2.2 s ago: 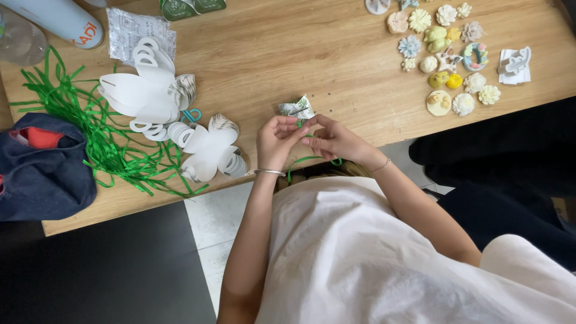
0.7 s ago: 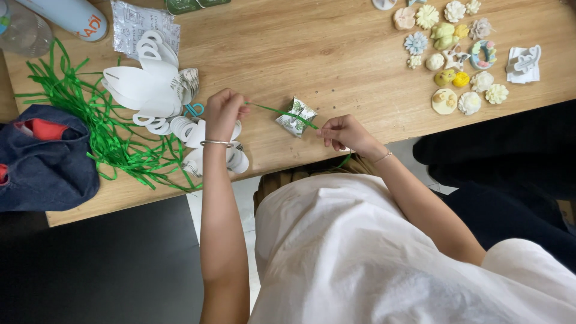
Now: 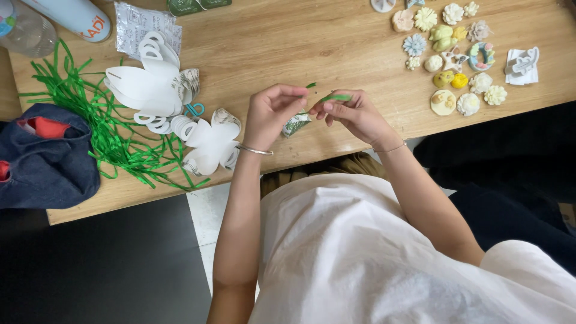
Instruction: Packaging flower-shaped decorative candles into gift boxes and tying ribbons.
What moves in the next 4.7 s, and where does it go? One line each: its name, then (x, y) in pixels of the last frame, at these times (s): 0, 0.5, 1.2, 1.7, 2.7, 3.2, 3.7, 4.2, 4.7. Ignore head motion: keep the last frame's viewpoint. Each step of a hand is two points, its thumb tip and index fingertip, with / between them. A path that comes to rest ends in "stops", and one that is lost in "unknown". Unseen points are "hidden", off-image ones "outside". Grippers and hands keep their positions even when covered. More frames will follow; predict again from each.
small green and white gift box: (295, 122) (295, 121) (293, 121) (296, 122) (291, 112) (291, 115) (294, 110) (298, 116) (302, 117)
green ribbon: (322, 100) (307, 89) (296, 100) (304, 104) (287, 109) (293, 109) (296, 105) (301, 108) (301, 112)
left hand: (302, 100)/(302, 91) (302, 92)/(300, 83) (299, 95)/(291, 89) (301, 107)/(294, 105) (233, 111)/(224, 117) (227, 115)/(219, 121) (236, 119)/(229, 126) (292, 100)/(299, 95) (286, 113)/(291, 114)
right hand: (327, 105)/(319, 110) (317, 102)/(311, 96) (303, 109)/(297, 93) (302, 109)/(301, 107) (347, 104)/(349, 108) (356, 96)/(358, 100) (360, 84)/(365, 86) (300, 115)/(304, 108) (311, 112)/(314, 113)

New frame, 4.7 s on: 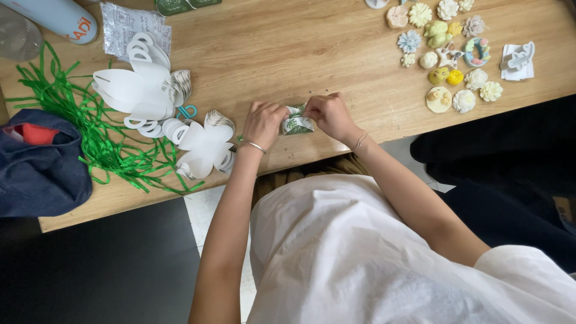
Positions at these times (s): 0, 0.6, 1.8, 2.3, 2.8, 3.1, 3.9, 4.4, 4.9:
left hand: (281, 116)/(286, 117) (283, 114)/(282, 120) (294, 103)/(290, 100) (292, 105)/(290, 89) (294, 104)/(290, 102) (294, 109)/(290, 105) (290, 108)/(289, 107) (290, 109)/(290, 107) (294, 114)/(295, 109)
right hand: (306, 114)/(309, 115) (313, 109)/(316, 116) (301, 100)/(298, 96) (299, 108)/(292, 105) (298, 96)/(297, 99) stops

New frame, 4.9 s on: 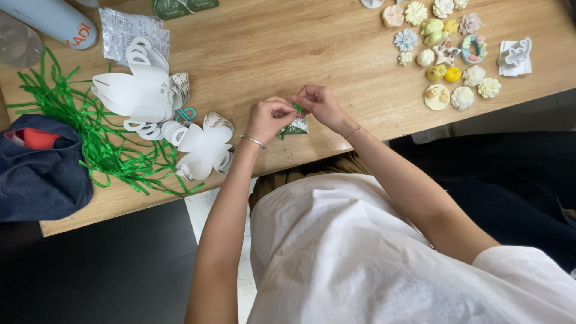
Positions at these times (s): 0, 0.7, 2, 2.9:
left hand: (294, 115)/(295, 111) (293, 112)/(293, 103) (292, 123)/(284, 109) (273, 114)/(272, 100)
right hand: (295, 98)/(296, 103) (302, 103)/(300, 97) (309, 96)/(313, 87) (324, 107)/(328, 100)

